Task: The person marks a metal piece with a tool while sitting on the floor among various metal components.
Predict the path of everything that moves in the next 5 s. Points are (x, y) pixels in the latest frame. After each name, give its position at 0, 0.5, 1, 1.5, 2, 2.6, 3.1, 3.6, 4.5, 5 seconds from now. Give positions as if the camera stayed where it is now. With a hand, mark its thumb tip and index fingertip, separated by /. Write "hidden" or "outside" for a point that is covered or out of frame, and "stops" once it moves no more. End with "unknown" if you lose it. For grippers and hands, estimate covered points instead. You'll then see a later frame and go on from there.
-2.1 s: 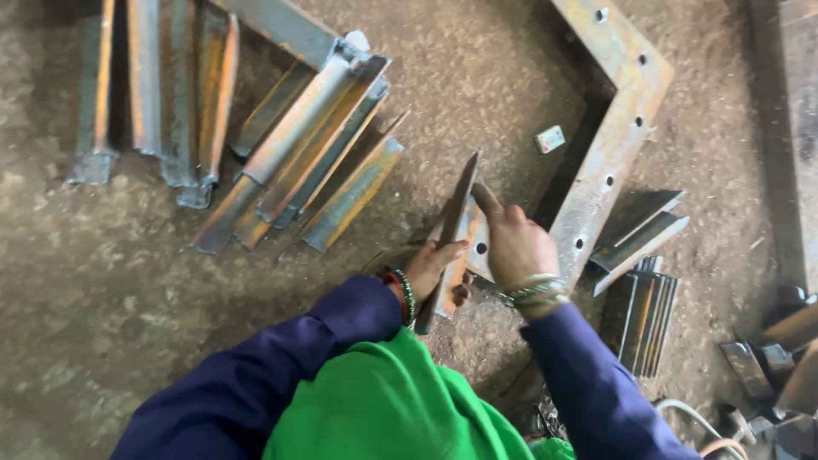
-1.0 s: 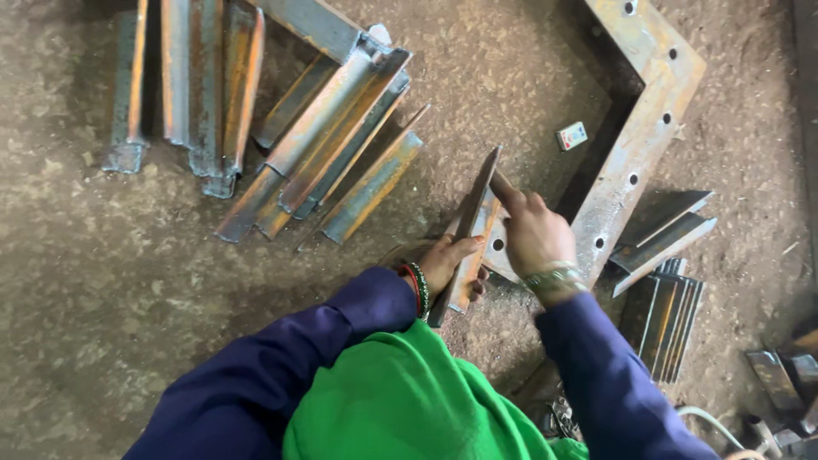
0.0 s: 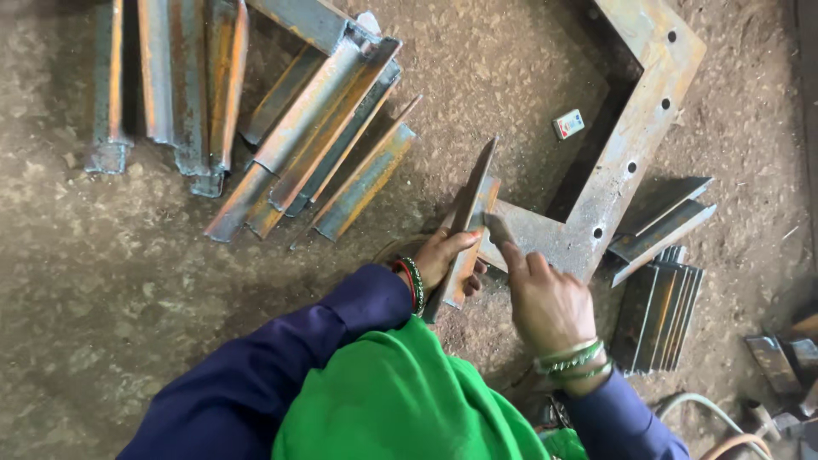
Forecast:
rusty steel angle piece: (468, 233) (462, 233) (461, 235) (471, 241) (502, 205) (483, 218) (495, 232) (525, 282) (473, 258) (512, 267)
dark steel chisel: (504, 238) (495, 232) (495, 234) (505, 231) (582, 292) (581, 290) (594, 285) (594, 281) (558, 261) (553, 252)
left hand: (473, 235)/(479, 234) (470, 235)/(472, 227) (464, 235)/(476, 243) (473, 240)/(483, 253) (495, 247)/(497, 227) (501, 268)/(493, 206) (519, 280)/(520, 200) (540, 316)/(564, 241) (430, 201)/(462, 225) (498, 226)/(513, 243)
right hand: (521, 271)/(503, 225) (506, 266)/(497, 216) (512, 264)/(512, 232) (523, 272)/(510, 226) (599, 309)/(588, 293) (579, 296)/(595, 276) (591, 292)/(621, 276) (590, 282)/(618, 271) (552, 262)/(581, 255) (556, 245)/(575, 253)

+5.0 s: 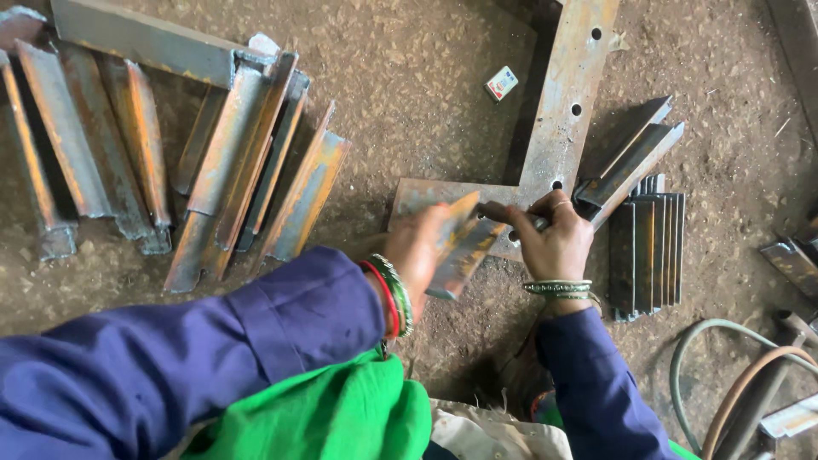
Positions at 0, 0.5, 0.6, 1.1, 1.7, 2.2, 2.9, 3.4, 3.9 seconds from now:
rusty steel angle piece: (463, 245) (463, 237) (464, 238) (472, 237) (481, 246) (483, 243) (464, 236) stops
dark steel chisel: (514, 217) (515, 226) (511, 221) (521, 217) (522, 218) (528, 219) (567, 210) (537, 206) (510, 220)
left hand: (435, 208)/(461, 220) (446, 203)/(465, 210) (443, 201)/(462, 210) (451, 200)/(471, 206) (495, 228)/(495, 215) (495, 225)/(494, 219) (447, 206)/(461, 206) stops
right hand: (515, 209)/(537, 212) (517, 221)/(533, 220) (498, 207)/(517, 209) (514, 215)/(533, 213) (524, 230)/(527, 213) (531, 236)/(535, 221) (553, 200)/(581, 200) (515, 195)/(542, 200) (500, 203)/(525, 210)

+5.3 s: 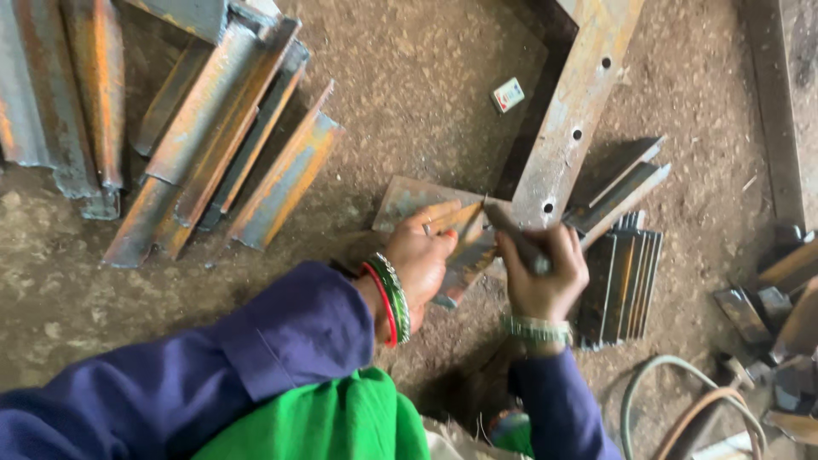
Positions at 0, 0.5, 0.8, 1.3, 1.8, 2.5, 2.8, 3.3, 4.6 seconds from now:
rusty steel angle piece: (464, 249) (467, 255) (463, 255) (485, 268) (475, 265) (471, 257) (448, 251) (427, 232) (501, 257)
dark steel chisel: (518, 236) (518, 240) (512, 245) (551, 229) (541, 249) (562, 222) (552, 216) (538, 206) (549, 264)
left hand: (454, 233)/(463, 206) (460, 237)/(470, 202) (457, 237)/(467, 207) (470, 259)/(497, 225) (475, 260)/(482, 223) (451, 252)/(470, 222) (422, 248)/(440, 221) (393, 226)/(406, 202) (508, 261)/(524, 245)
right hand: (508, 237)/(532, 240) (507, 230)/(529, 236) (501, 235)/(524, 239) (535, 216)/(561, 222) (538, 261)/(557, 240) (574, 235)/(582, 218) (571, 220)/(575, 204) (560, 207)/(561, 191) (547, 279)/(562, 268)

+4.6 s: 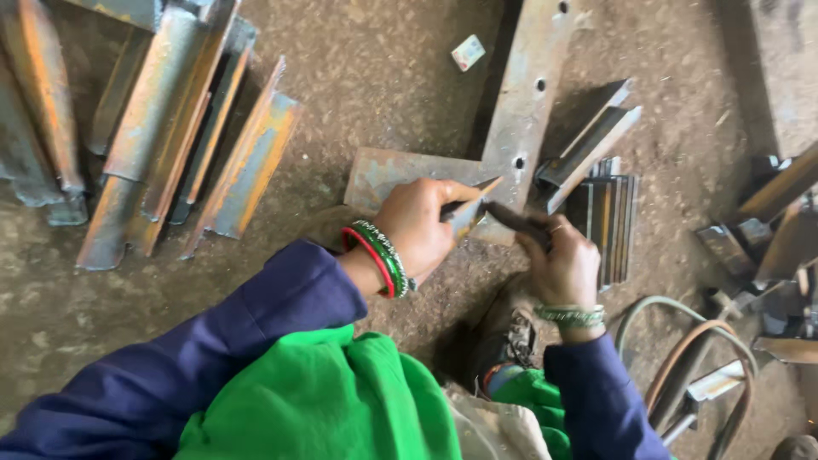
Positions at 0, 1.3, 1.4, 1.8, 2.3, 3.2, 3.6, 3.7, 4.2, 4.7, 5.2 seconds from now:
rusty steel angle piece: (464, 217) hidden hidden (434, 187) (249, 41) (381, 106) (441, 281) (435, 295) (465, 332) (475, 374) (484, 375)
dark steel chisel: (521, 224) (540, 213) (532, 210) (569, 208) (434, 119) (409, 196) (518, 282) (520, 309) (491, 302) (500, 293) (502, 291)
U-shaped steel plate with holes: (525, 70) (525, 70) (525, 70) (525, 70) (550, 69) (527, 129) (529, 154) stops
left hand: (471, 220)/(485, 202) (557, 171)/(546, 156) (537, 174)/(529, 158) (399, 194)/(404, 170) (222, 85)/(198, 49) (337, 133)/(337, 92) (435, 275)/(430, 247) (435, 288)/(428, 262) (499, 316)/(479, 286) (500, 372)/(490, 346) (516, 377)/(499, 344)
right hand: (521, 238)/(535, 226) (539, 208)/(558, 207) (538, 209)/(555, 210) (536, 224)/(534, 226) (446, 138)/(465, 133) (417, 215)/(439, 206) (512, 292)/(541, 276) (503, 319)/(539, 303) (477, 297)/(508, 281) (490, 289)/(517, 285) (497, 286)/(520, 281)

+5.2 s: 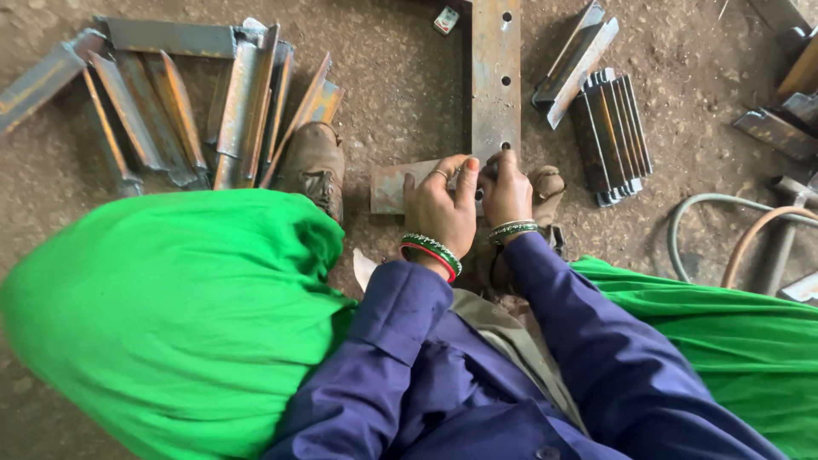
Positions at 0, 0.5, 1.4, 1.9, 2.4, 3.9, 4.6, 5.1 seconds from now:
rusty steel angle piece: (458, 179) (446, 187) (446, 186) (435, 179) (431, 176) (414, 180) stops
dark steel chisel: (489, 171) (482, 175) (485, 183) (486, 188) (482, 189) (476, 201) (475, 191) (481, 197)
left hand: (471, 160)/(466, 162) (465, 167)/(463, 167) (467, 162)/(459, 167) (455, 164)/(446, 171) (450, 160)/(442, 168) (429, 155)/(421, 163) (433, 161)/(424, 165) (431, 161)/(425, 169)
right hand: (484, 169)/(499, 157) (476, 169)/(491, 155) (473, 168)/(485, 167) (480, 186)/(493, 178) (476, 196)/(481, 183) (464, 201)/(477, 195) (460, 194)/(475, 191) (465, 202)/(477, 199)

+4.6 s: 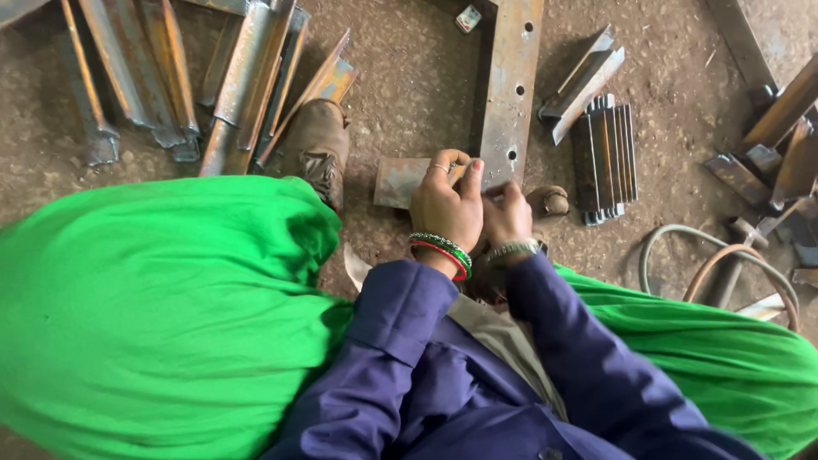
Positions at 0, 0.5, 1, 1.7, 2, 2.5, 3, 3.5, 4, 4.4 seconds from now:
rusty steel angle piece: (458, 174) (451, 173) (448, 173) (450, 169) (465, 174) (466, 176) (462, 172) (457, 168) (467, 165) (475, 169)
dark steel chisel: (493, 193) (497, 200) (495, 181) (491, 198) (491, 191) (497, 210) (499, 217) (529, 199) (497, 190) (493, 204)
left hand: (476, 158)/(463, 160) (474, 158)/(463, 164) (468, 155)/(458, 163) (473, 153)/(462, 159) (482, 168)/(473, 154) (487, 169)/(479, 159) (483, 163)/(471, 153) (477, 155)/(469, 149) (488, 156)/(481, 147) (494, 161)/(488, 154)
right hand: (478, 194)/(492, 193) (480, 203)/(492, 202) (489, 180)/(499, 181) (481, 203)/(495, 192) (481, 197)/(490, 183) (490, 214)/(501, 201) (501, 220)/(512, 207) (531, 204)/(536, 191) (495, 200)/(505, 184) (491, 218)/(507, 209)

